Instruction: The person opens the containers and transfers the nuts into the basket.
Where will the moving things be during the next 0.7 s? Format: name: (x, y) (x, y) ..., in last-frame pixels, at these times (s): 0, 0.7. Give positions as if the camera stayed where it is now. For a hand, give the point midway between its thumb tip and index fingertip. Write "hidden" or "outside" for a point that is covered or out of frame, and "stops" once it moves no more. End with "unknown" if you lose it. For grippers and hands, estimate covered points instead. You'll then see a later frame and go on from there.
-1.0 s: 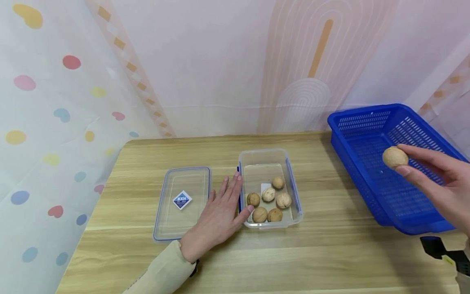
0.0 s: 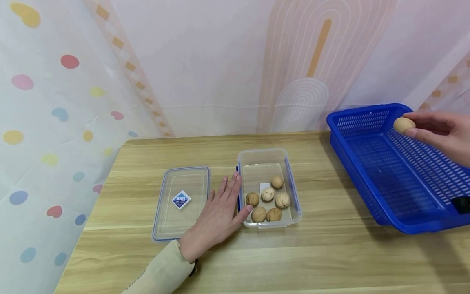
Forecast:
smooth tan walnut: (403, 125) (386, 120)
right hand: (392, 122) (374, 117)

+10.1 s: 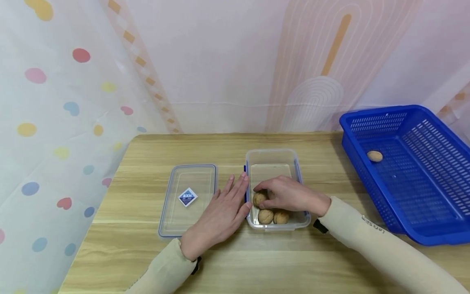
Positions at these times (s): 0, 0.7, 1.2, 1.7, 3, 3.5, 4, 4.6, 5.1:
golden brown walnut: (259, 199) (259, 200) (260, 197) (265, 193) (286, 190) (306, 189) (331, 188) (369, 182) (396, 174)
right hand: (246, 197) (246, 198) (247, 194) (252, 191) (275, 188) (294, 187) (321, 187) (359, 180) (386, 171)

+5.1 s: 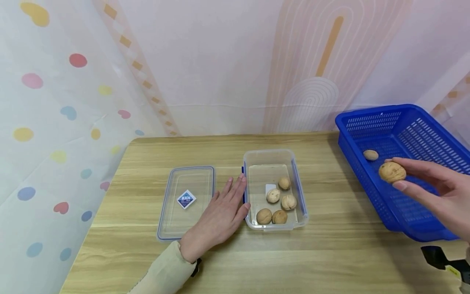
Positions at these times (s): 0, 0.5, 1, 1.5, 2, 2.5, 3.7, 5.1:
golden brown walnut: (391, 171) (408, 161) (416, 147) (414, 129) (407, 125) (397, 133) (390, 150) (387, 157)
right hand: (381, 169) (397, 156) (404, 144) (404, 128) (396, 121) (386, 129) (378, 149) (378, 148)

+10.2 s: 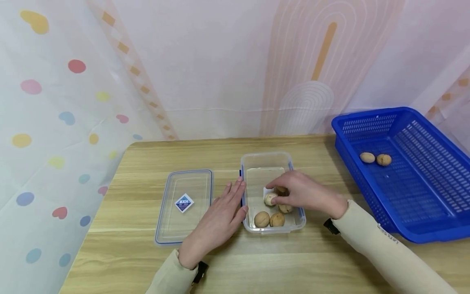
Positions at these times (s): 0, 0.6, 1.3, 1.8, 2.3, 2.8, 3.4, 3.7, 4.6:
pale speckled walnut: (270, 199) (270, 199) (270, 199) (270, 198) (269, 195) (269, 193) (274, 194) (278, 194) (296, 196)
right hand: (258, 194) (258, 197) (258, 198) (257, 197) (257, 194) (256, 192) (261, 191) (265, 192) (284, 194)

